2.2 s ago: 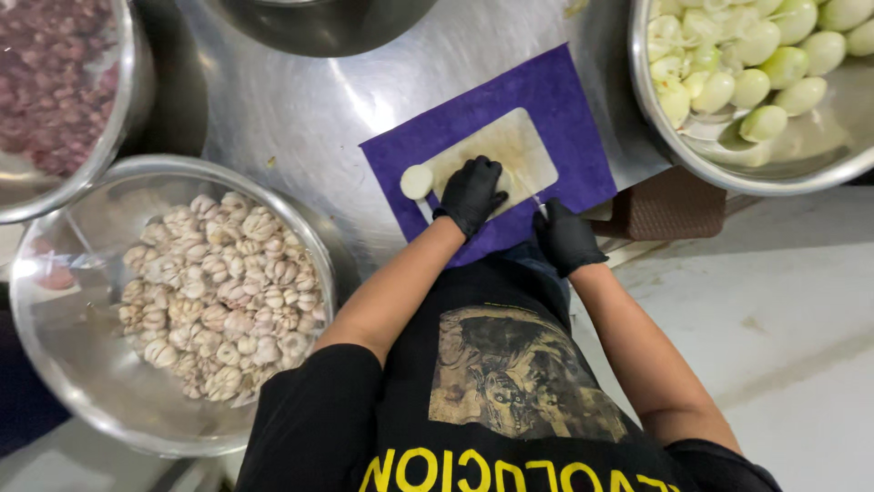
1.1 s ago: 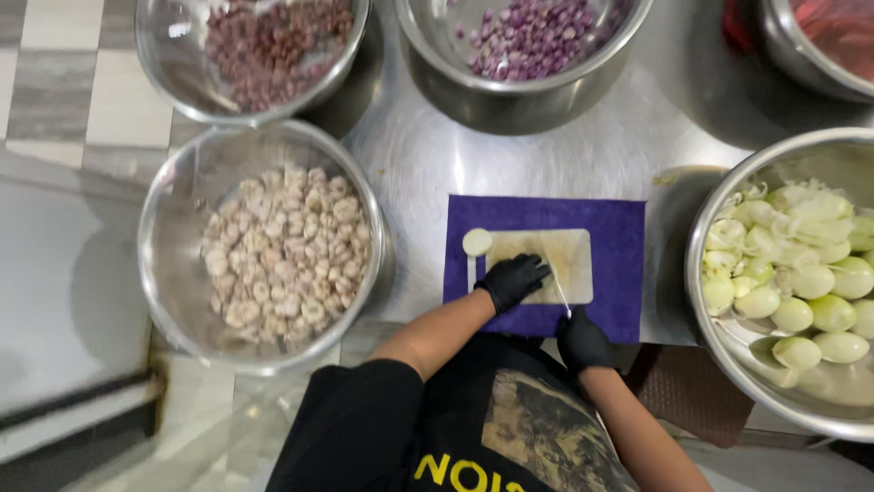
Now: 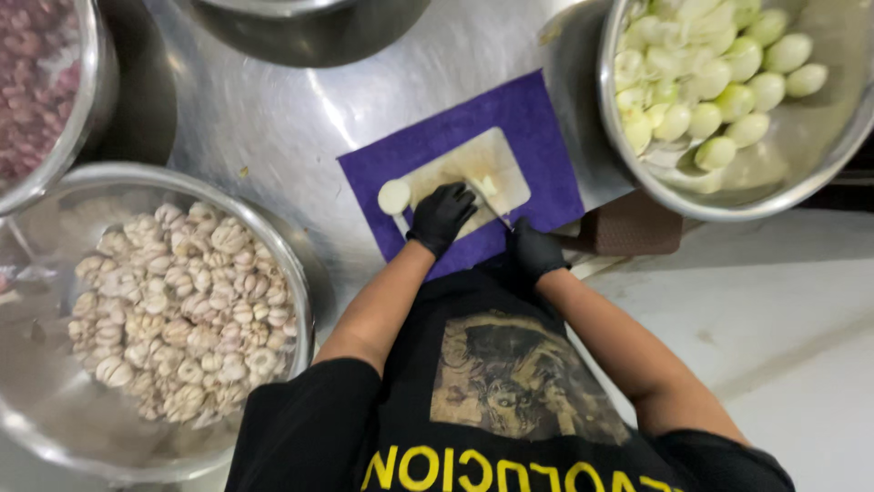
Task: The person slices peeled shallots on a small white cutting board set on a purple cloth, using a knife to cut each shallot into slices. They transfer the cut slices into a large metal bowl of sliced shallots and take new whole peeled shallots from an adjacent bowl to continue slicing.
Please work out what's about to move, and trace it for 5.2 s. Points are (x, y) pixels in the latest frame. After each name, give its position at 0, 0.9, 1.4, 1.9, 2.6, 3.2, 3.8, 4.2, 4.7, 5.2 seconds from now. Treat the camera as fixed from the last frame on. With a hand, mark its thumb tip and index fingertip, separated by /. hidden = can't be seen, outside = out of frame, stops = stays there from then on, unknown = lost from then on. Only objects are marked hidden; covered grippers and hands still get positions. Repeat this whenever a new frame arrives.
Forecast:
kitchen knife with red handle: (493, 210) (491, 208) (498, 205) (488, 203) (494, 213) (499, 219) (495, 216) (492, 219) (487, 207) (515, 228)
peeled pale shallot half: (475, 194) (478, 191) (481, 190) (478, 188) (476, 189) (479, 190) (480, 192) (481, 192) (482, 187) (493, 169)
right hand: (502, 230)/(512, 229) (499, 232)/(513, 223) (506, 237)/(522, 229) (500, 231)/(512, 219) (506, 236)/(517, 226) (509, 238)/(523, 234) (510, 241)/(524, 234) (494, 260)/(521, 237) (492, 227)/(503, 221) (539, 257)/(542, 248)

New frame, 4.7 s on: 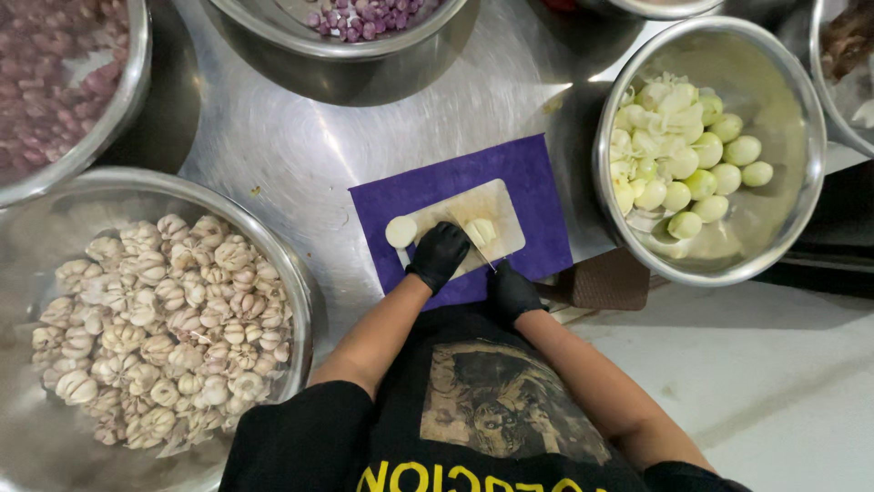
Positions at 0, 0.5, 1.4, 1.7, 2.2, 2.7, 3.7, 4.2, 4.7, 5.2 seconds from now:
kitchen knife with red handle: (479, 251) (502, 274) (493, 237) (487, 243) (490, 244) (486, 260) (482, 267) (482, 265) (476, 263) (474, 255)
peeled pale shallot half: (478, 232) (493, 217) stops
peeled pale shallot half: (400, 231) (400, 231) (461, 241) (460, 244) (464, 240) stops
left hand: (469, 244)/(466, 240) (466, 238)/(460, 238) (468, 233)/(456, 217) (463, 253)/(459, 227) (451, 239)/(464, 222) (466, 257)/(467, 237) (465, 257)/(463, 242) stops
right hand: (482, 271)/(493, 266) (523, 304)/(526, 296) (502, 260)/(514, 260) (495, 273)/(508, 262) (498, 280)/(509, 277) (485, 305)/(506, 288) (486, 288)/(501, 283) (482, 289)/(501, 280) (479, 286)/(496, 281) (480, 281)/(496, 274)

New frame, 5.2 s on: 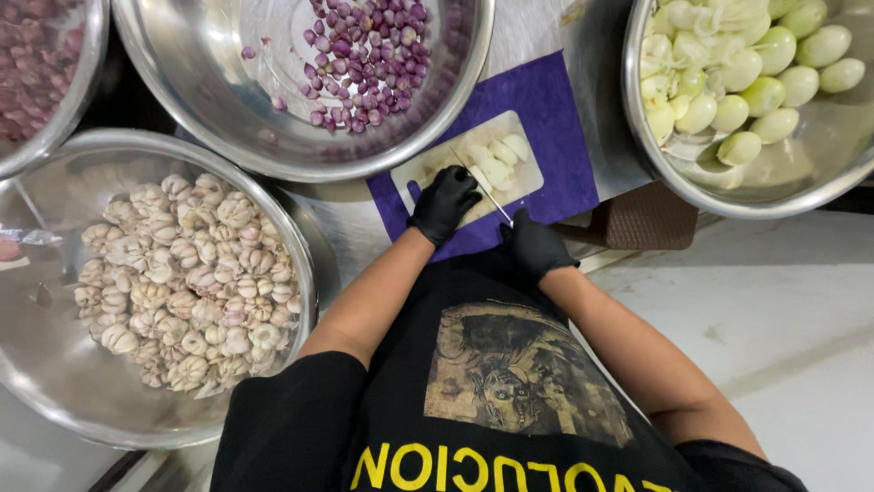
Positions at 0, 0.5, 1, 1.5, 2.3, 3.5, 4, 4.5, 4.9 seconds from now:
right hand: (498, 225)/(517, 216) (495, 220)/(512, 212) (492, 217)/(510, 205) (497, 257)/(522, 234) (487, 237)/(508, 220) (493, 217)/(513, 212) (494, 244)/(520, 225) (499, 223)/(517, 216) (498, 238)/(513, 231)

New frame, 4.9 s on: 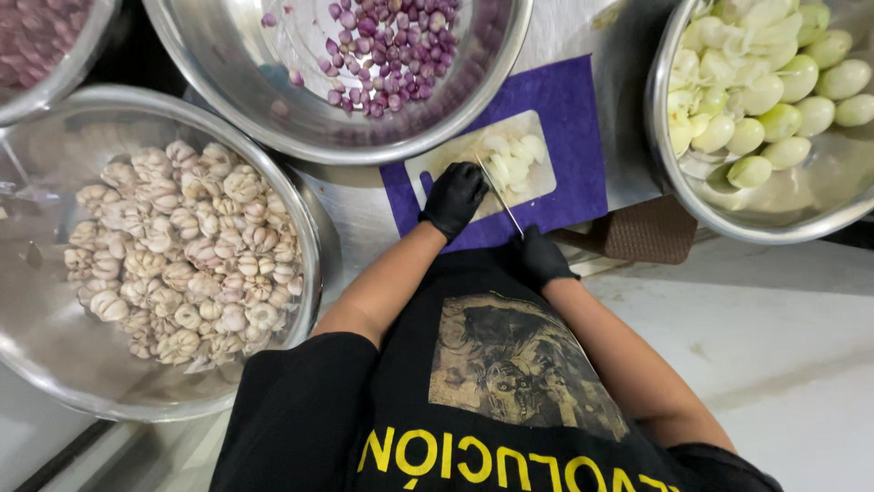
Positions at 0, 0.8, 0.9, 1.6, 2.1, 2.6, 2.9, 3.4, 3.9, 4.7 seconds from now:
kitchen knife with red handle: (504, 204) (547, 185) (550, 181) (548, 186) (546, 189) (716, 137) (845, 97) (765, 59) (794, 55) (652, 143)
small white cutting board: (481, 171) (466, 166) (469, 165) (503, 176) (725, 63) (575, 31) (492, 166) (496, 149) stops
peeled pale shallot half: (527, 148) (518, 145) (521, 145) (578, 153) (873, 35) hidden hidden hidden hidden hidden
peeled pale shallot half: (503, 169) (486, 162) (488, 159) (521, 166) (769, 73) hidden hidden hidden hidden hidden
whole peeled yellow-green shallot: (780, 122) (780, 122) (780, 122) (780, 122) (780, 122) (780, 122) (780, 122) (755, 111) (771, 108) (624, 191)
left hand: (490, 183)/(485, 173) (429, 190)/(405, 186) (433, 190)/(412, 171) (435, 171)/(451, 171) (625, 116)/(644, 100) (502, 107)/(505, 97) (447, 178)/(450, 169) (471, 169)/(454, 148) (520, 207)/(530, 196) (590, 178)/(613, 191)
right hand: (503, 237)/(518, 231) (540, 212)/(547, 209) (541, 209)/(549, 209) (542, 207)/(556, 193) (537, 209)/(542, 204) (648, 242)/(651, 223) (770, 125)/(775, 126) (730, 117)/(759, 105) (743, 107)/(774, 104) (633, 203)/(628, 176)

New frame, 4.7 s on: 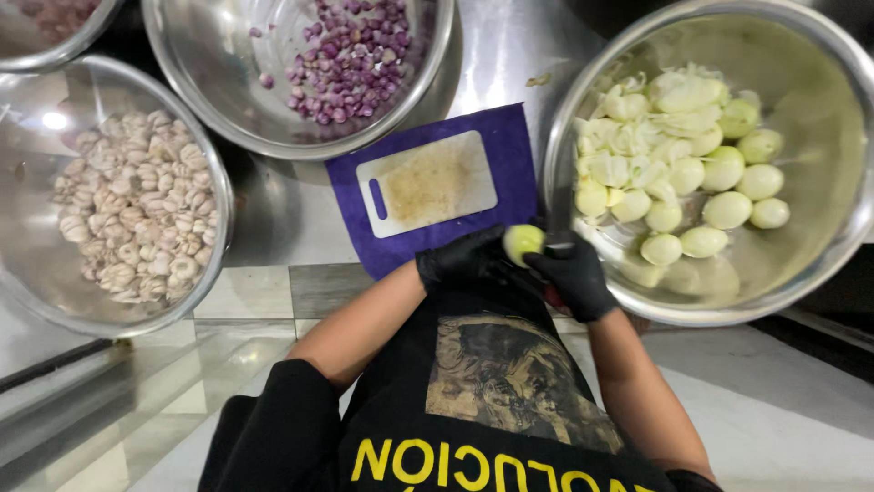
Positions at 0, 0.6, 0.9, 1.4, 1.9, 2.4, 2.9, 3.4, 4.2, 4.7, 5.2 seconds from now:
kitchen knife with red handle: (561, 205) (452, 188) (454, 184) (478, 145) (491, 149) (490, 145) (460, 181) (470, 161) (447, 193) (443, 178) (498, 167)
whole peeled yellow-green shallot: (523, 243) (425, 190) (427, 192) (430, 198) (437, 198) (447, 190) (465, 183) (463, 189) (442, 196) (443, 200) (433, 206)
left hand: (503, 226)/(531, 244) (439, 206)/(425, 169) (441, 210)/(425, 174) (443, 219)/(436, 179) (449, 218)/(448, 178) (465, 208)/(462, 168) (473, 209)/(477, 166) (467, 211)/(473, 176) (455, 217)/(453, 173) (456, 217)/(449, 186) (445, 225)/(441, 180)
right hand: (534, 257)/(539, 232) (472, 232)/(481, 219) (464, 223)/(475, 211) (473, 194)/(487, 175) (460, 206)/(465, 204) (496, 189)/(507, 167) (484, 220)/(490, 176) (484, 194)/(487, 166) (467, 229)/(487, 188) (455, 218)/(462, 181) (494, 200)/(553, 169)

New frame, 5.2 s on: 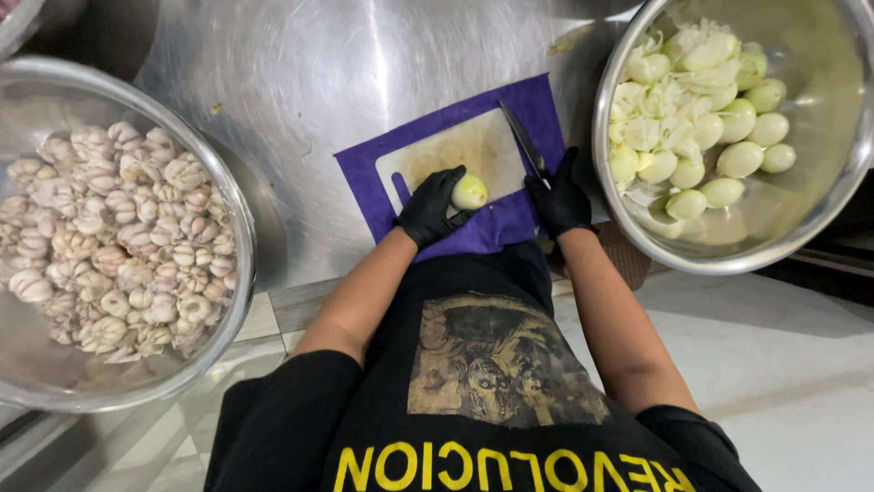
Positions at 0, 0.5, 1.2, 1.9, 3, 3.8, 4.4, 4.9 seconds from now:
kitchen knife with red handle: (524, 142) (524, 144) (533, 156) (462, 175) (451, 175) (444, 180) (449, 180) (451, 176)
left hand: (475, 210)/(466, 164) (476, 211)/(466, 165) (473, 211)/(467, 167) (452, 203)/(445, 160) (457, 193)/(437, 178) (454, 195)/(432, 177) (474, 211)/(447, 184) (456, 210)/(445, 170)
right hand: (525, 178)/(580, 139) (527, 179)/(544, 142) (534, 187)/(544, 178) (484, 216)/(490, 207) (481, 217)/(493, 212) (473, 224)/(485, 213) (473, 215)/(480, 200) (467, 206)/(472, 200)

